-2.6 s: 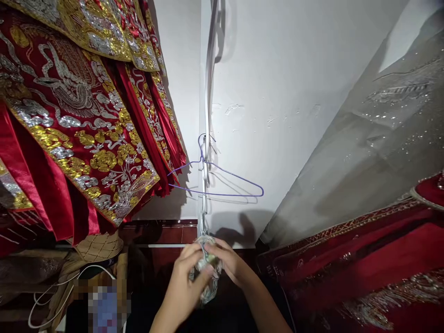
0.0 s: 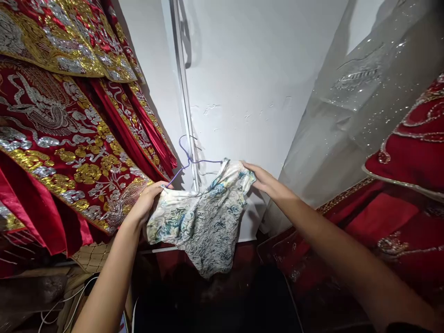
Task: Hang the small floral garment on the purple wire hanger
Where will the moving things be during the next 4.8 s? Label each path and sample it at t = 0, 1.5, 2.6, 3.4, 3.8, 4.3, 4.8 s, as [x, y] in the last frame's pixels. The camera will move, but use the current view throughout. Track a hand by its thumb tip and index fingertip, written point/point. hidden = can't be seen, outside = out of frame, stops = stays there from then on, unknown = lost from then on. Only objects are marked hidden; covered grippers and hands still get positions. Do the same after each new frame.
small floral garment: [205, 220] [212, 234] [205, 221] [192, 223] [199, 207] [204, 215] [204, 209]
left hand: [165, 190]/[171, 188] [210, 189]/[201, 168] [193, 232]/[194, 237] [193, 237]/[197, 238] [213, 245]/[214, 249] [212, 238]/[215, 237] [177, 185]/[176, 186]
right hand: [241, 162]/[235, 166] [253, 204]/[242, 197] unknown

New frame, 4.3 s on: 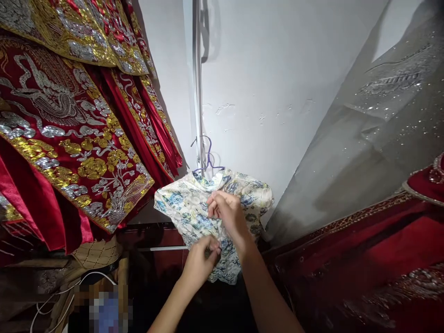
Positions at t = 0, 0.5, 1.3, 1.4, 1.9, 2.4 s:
small floral garment: [210, 220] [212, 214] [218, 251] [217, 263] [225, 284] [198, 271]
left hand: [216, 245]/[219, 244] [185, 186]/[184, 187] [196, 239]/[197, 246] [206, 241]/[207, 248] [211, 270]/[210, 282] [168, 272]/[164, 288]
right hand: [214, 192]/[208, 201] [221, 209]/[220, 219] [228, 254]/[227, 266] [229, 246]/[224, 255] [234, 254]/[233, 248] unknown

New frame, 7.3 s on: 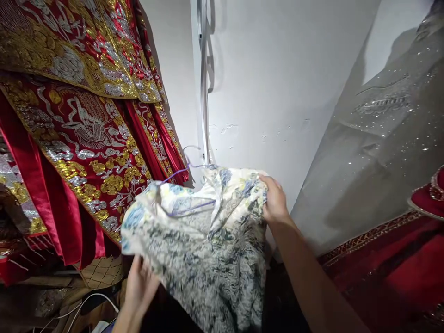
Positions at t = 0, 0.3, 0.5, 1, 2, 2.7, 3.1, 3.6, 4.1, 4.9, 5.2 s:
small floral garment: hidden [218, 247] [220, 242] [208, 237] [210, 227] [203, 239] [203, 236] [208, 233] [207, 239] [234, 302] [223, 316]

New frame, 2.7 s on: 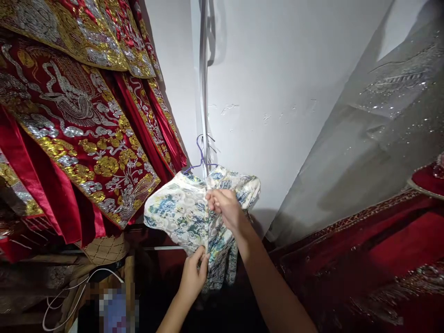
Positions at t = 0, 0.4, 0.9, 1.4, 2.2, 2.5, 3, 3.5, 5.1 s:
small floral garment: [201, 220] [202, 217] [206, 214] [205, 221] [229, 274] [219, 286] [194, 254] [204, 237] [214, 231]
purple wire hanger: [203, 169] [203, 169] [203, 169] [203, 169] [203, 169] [203, 169] [203, 169] [208, 182] [203, 176]
left hand: [208, 257]/[205, 267] [198, 217]/[197, 202] [206, 189]/[206, 194] [156, 228]/[155, 228] [232, 251]/[237, 252] [201, 258]/[206, 270] [161, 265]/[162, 276] [162, 217]/[167, 212] [169, 183]/[165, 181]
right hand: [209, 194]/[208, 201] [210, 200]/[206, 209] [210, 197]/[210, 207] [213, 246]/[212, 256] [231, 234]/[217, 241] [214, 276]/[213, 273] [212, 197]/[211, 200] [225, 202]/[230, 208] [258, 183]/[245, 184]

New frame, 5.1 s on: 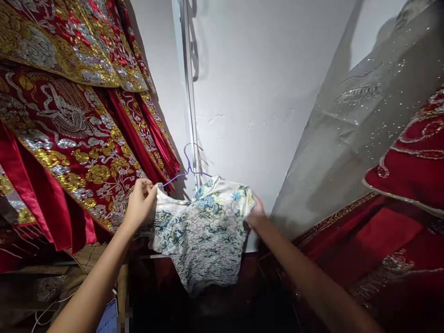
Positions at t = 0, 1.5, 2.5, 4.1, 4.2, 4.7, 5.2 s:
small floral garment: [201, 233] [203, 232] [190, 234] [198, 228] [199, 230] [199, 218] [203, 232]
purple wire hanger: [191, 180] [210, 181] [195, 180] stops
left hand: [158, 188]/[155, 186] [163, 220]/[180, 222] [185, 262]/[187, 255] [208, 259]/[208, 268] [201, 245]/[205, 240] [163, 189]/[164, 188] [173, 233]/[175, 236]
right hand: [242, 185]/[232, 187] [230, 203]/[234, 175] [206, 239]/[208, 256] [206, 196]/[199, 202] [205, 205]/[198, 213] [206, 221]/[203, 229] [211, 268]/[209, 280]

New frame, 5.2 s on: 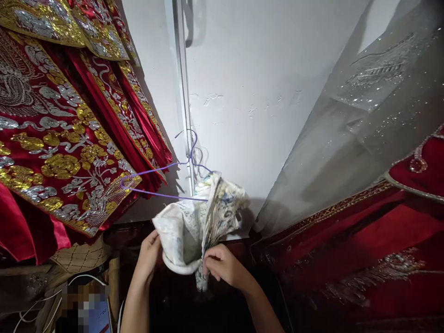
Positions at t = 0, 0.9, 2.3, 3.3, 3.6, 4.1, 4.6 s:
small floral garment: [198, 227] [208, 272] [204, 228] [204, 224] [208, 219] [208, 286] [176, 268]
purple wire hanger: [184, 179] [184, 179] [208, 172] [193, 176] [195, 173] [195, 230] [152, 234]
left hand: [165, 229]/[167, 232] [190, 265]/[186, 284] [167, 190]/[173, 186] [155, 182]/[157, 186] [151, 175]/[156, 174] [199, 234]/[201, 233] [138, 210]/[139, 209]
right hand: [206, 265]/[204, 278] [211, 250]/[210, 247] [256, 190]/[260, 169] unknown

